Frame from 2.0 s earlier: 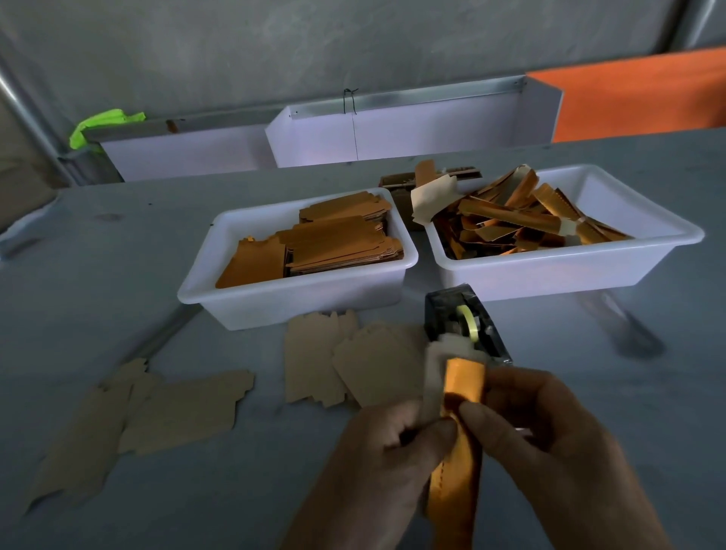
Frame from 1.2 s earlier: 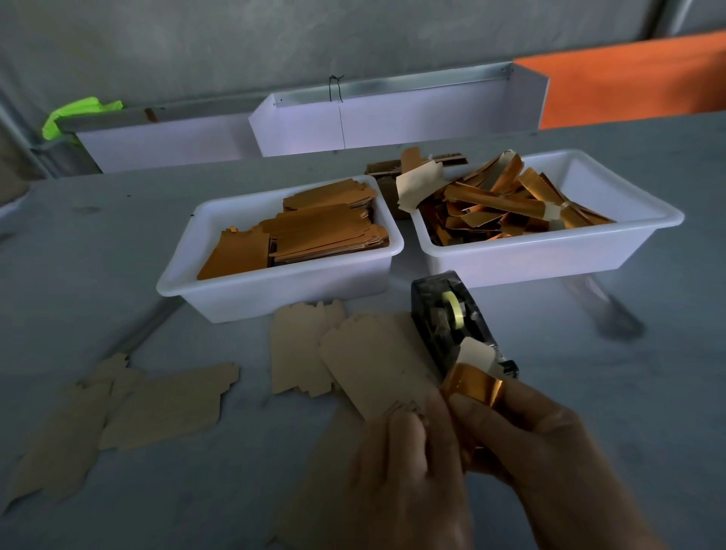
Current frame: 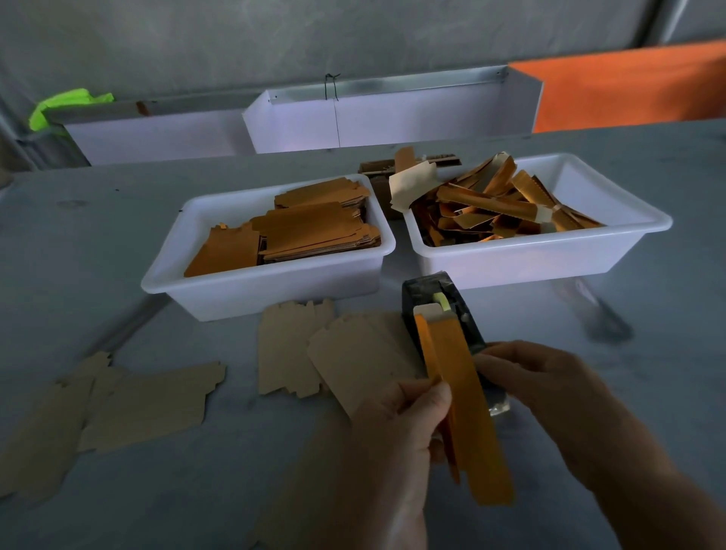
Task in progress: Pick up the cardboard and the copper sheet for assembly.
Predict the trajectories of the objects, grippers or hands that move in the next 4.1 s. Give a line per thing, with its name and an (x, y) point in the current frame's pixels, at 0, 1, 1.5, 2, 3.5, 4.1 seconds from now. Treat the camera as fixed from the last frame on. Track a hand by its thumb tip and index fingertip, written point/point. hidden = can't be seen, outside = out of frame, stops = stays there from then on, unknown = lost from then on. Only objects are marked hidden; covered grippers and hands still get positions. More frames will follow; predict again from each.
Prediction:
copper foil cardboard box blank: (462, 403) (469, 391) (482, 393) (477, 400) (484, 395) (469, 241)
left hand: (444, 381)/(462, 398) (449, 374)/(464, 389) (465, 370)/(473, 384) (471, 383)/(479, 386) (466, 396)/(492, 416) (368, 369)/(335, 367)
right hand: (470, 357)/(464, 367) (481, 379)/(482, 390) (476, 390)/(476, 395) (535, 410)/(514, 394) (462, 398)/(486, 318) (476, 236)/(474, 236)

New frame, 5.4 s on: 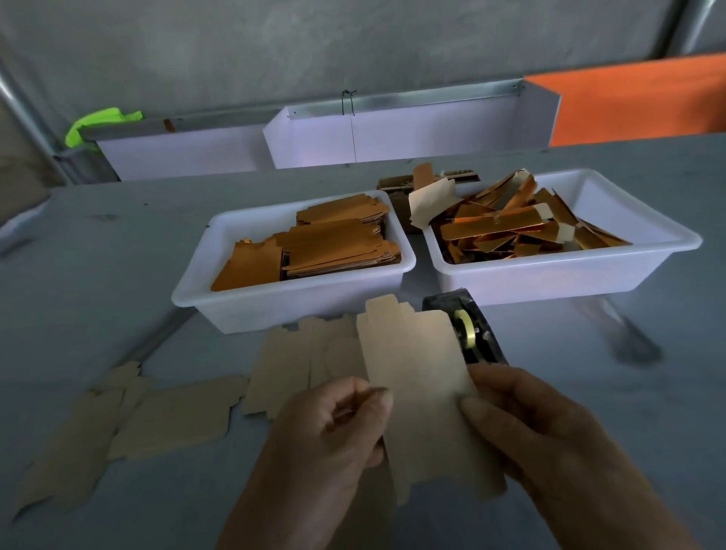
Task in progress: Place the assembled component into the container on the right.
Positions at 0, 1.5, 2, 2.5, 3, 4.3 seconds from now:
copper foil cardboard box blank: (427, 397) (465, 466) (473, 436) (475, 468) (479, 432) (501, 414)
left hand: (394, 390)/(403, 403) (470, 462)/(460, 448) (450, 449)/(449, 431) (463, 449)/(461, 449) (457, 401)/(469, 408) (483, 381)/(490, 388)
right hand: (472, 417)/(449, 386) (459, 460)/(439, 425) (447, 427)/(438, 412) (457, 432)/(441, 440) (493, 379)/(488, 387) (500, 412)/(501, 417)

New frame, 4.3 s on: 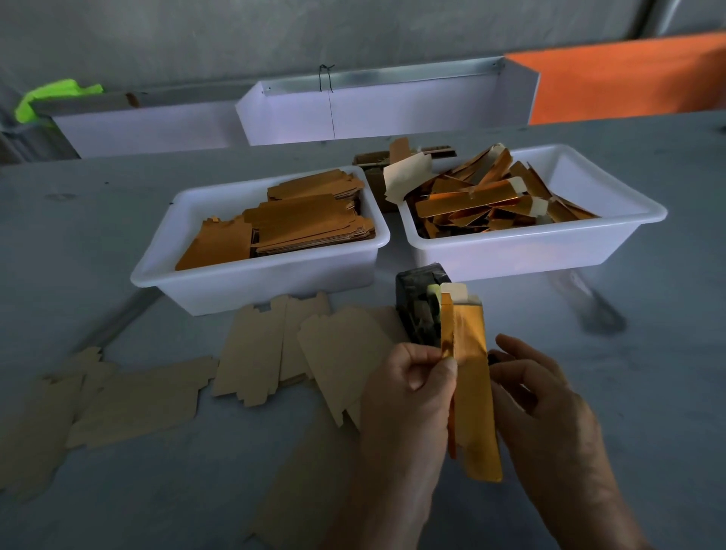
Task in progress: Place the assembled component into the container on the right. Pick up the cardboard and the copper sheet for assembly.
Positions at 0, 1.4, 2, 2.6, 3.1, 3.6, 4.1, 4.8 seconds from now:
copper foil cardboard box blank: (470, 383) (466, 405) (467, 401) (453, 378) (482, 212) (508, 216) stops
copper foil cardboard box blank: (347, 358) (347, 358) (347, 358) (347, 358) (347, 358) (347, 358) (388, 375) (390, 386)
left hand: (454, 353)/(461, 358) (465, 390)/(475, 383) (456, 378)/(474, 383) (438, 371)/(447, 366) (379, 373)/(366, 343) (404, 438)/(367, 407) (384, 428)/(387, 402) (403, 382)/(392, 362)
right hand: (471, 383)/(472, 387) (460, 395)/(475, 327) (454, 382)/(469, 336) (436, 374)/(443, 365) (482, 210)/(485, 207) (456, 319)/(439, 306) (424, 409)/(404, 417) (423, 413)/(418, 408)

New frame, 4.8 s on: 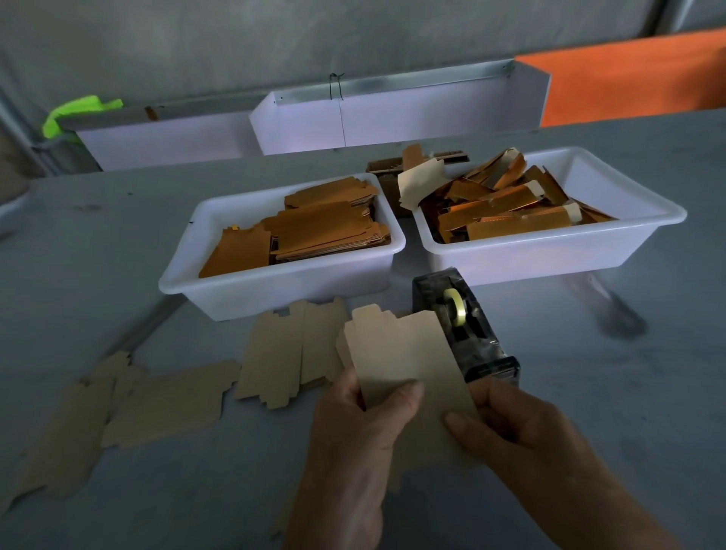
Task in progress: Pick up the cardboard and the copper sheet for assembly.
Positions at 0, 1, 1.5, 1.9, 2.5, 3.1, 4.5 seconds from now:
copper foil cardboard box blank: (411, 389) (415, 403) (462, 427) (462, 410) (452, 430) (461, 384) (481, 374)
left hand: (423, 385)/(411, 366) (425, 390)/(445, 387) (450, 417)/(450, 416) (437, 427)/(437, 406) (441, 426)/(438, 425) (445, 373)/(462, 387) (467, 366)/(487, 373)
right hand: (444, 416)/(439, 410) (420, 437)/(428, 375) (456, 421)/(437, 404) (436, 408)/(426, 404) (435, 391)/(429, 411) (481, 348)/(478, 361) (489, 388)/(491, 398)

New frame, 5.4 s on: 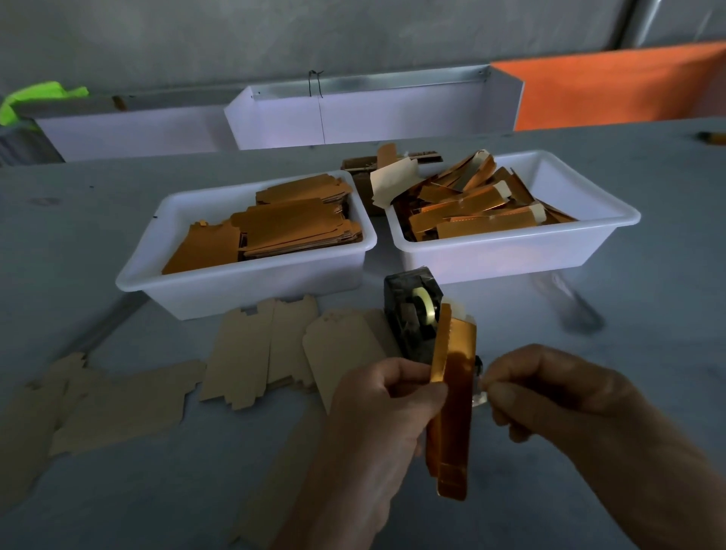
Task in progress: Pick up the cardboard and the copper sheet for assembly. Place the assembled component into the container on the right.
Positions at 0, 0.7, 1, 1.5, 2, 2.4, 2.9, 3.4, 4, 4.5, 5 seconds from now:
copper foil cardboard box blank: (453, 399) (453, 407) (449, 405) (449, 413) (441, 424) (481, 182) (460, 182) stops
copper foil cardboard box blank: (346, 355) (346, 355) (346, 355) (346, 355) (346, 355) (346, 355) (314, 342) (349, 325) (375, 335) (373, 348) (371, 379)
left hand: (443, 379)/(454, 382) (447, 384)/(462, 391) (453, 390)/(465, 401) (436, 393)/(453, 408) (428, 407)/(412, 388) (366, 389)/(322, 361) (312, 365)/(305, 378) (371, 353)/(352, 314) (419, 362)/(384, 326) (392, 348)/(387, 340) (401, 358)/(408, 381)
right hand: (502, 409)/(479, 399) (442, 383)/(451, 323) (438, 389)/(447, 347) (436, 407)/(451, 358) (429, 421)/(418, 394) (497, 181)/(497, 183) (411, 307)/(404, 297) (370, 370)/(371, 354) (395, 361)/(393, 346) (397, 362)/(393, 341) (382, 377)/(391, 349)

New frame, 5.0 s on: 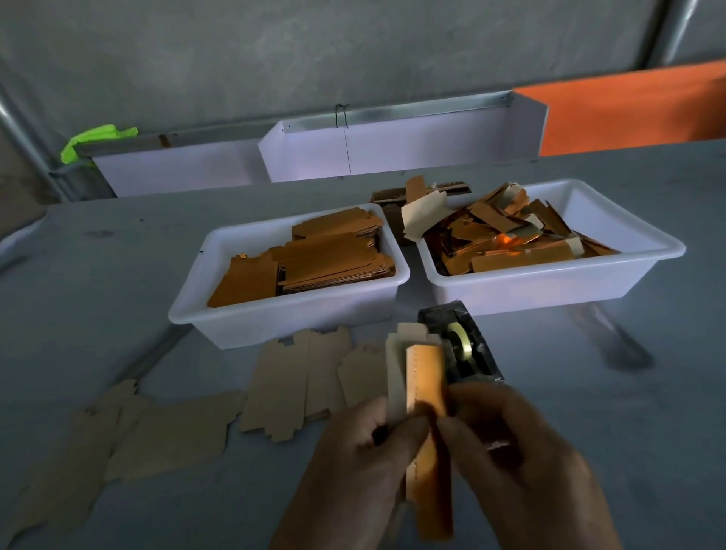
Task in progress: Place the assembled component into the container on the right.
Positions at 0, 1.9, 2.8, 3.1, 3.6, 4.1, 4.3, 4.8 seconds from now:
copper foil cardboard box blank: (421, 429) (456, 470) (491, 436) (491, 437) (503, 433) (499, 440) (497, 448) (500, 451)
left hand: (444, 403)/(451, 425) (433, 450)/(442, 463) (466, 416)/(481, 425) (464, 419)/(478, 429) (480, 403)/(485, 408) (476, 411)/(486, 416) (482, 422)/(490, 425) (496, 431)/(511, 429)
right hand: (424, 420)/(433, 393) (514, 392)/(507, 399) (493, 381)/(477, 394) (499, 413)/(496, 426) (497, 422)/(495, 431) (542, 446)/(539, 440) (527, 480)/(497, 459) (489, 444)/(501, 347)

